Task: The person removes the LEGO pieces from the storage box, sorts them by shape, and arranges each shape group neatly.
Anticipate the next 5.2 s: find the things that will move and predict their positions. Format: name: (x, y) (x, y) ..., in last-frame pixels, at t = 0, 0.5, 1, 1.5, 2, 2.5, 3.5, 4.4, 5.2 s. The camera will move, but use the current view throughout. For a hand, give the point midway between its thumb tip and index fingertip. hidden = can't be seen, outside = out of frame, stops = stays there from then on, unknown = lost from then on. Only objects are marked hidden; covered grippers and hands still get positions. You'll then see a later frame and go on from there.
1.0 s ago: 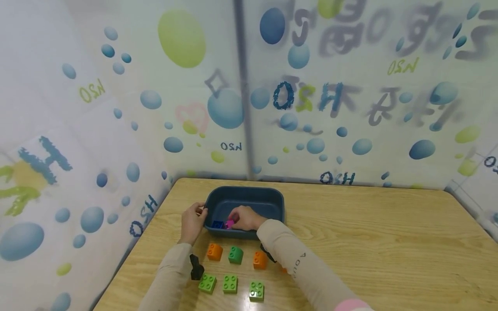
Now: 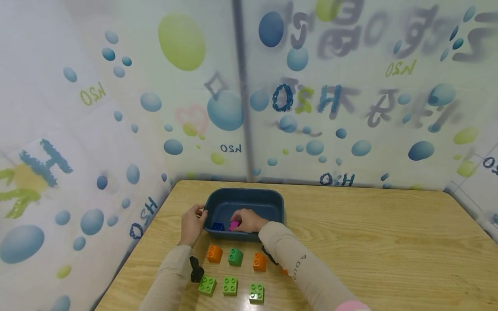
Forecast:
magenta square LEGO brick: (234, 225) (237, 221) (241, 218) (244, 221) (255, 245) (269, 263) (285, 298) stops
right hand: (228, 227) (231, 222) (234, 218) (236, 222) (249, 246) (263, 265) (280, 300) (277, 303) (283, 302)

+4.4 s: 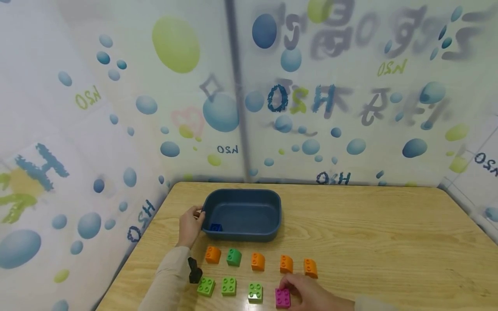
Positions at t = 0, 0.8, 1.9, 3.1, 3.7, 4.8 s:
right hand: (275, 301) (281, 300) (279, 275) (229, 227) (223, 219) (213, 227)

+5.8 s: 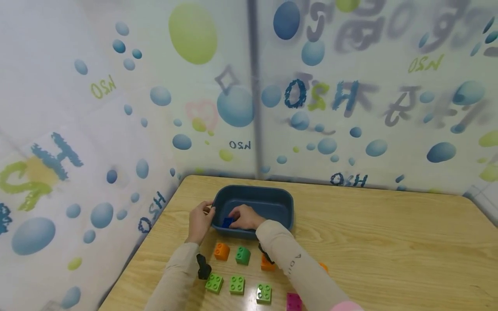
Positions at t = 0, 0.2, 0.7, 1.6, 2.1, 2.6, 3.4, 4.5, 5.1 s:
blue square LEGO brick: (227, 223) (231, 222) (239, 221) (252, 219) (268, 228) (289, 247) (326, 288) (335, 308) (333, 308)
right hand: (225, 223) (228, 222) (232, 220) (246, 216) (264, 225) (285, 242) (322, 281) (324, 309) (323, 308)

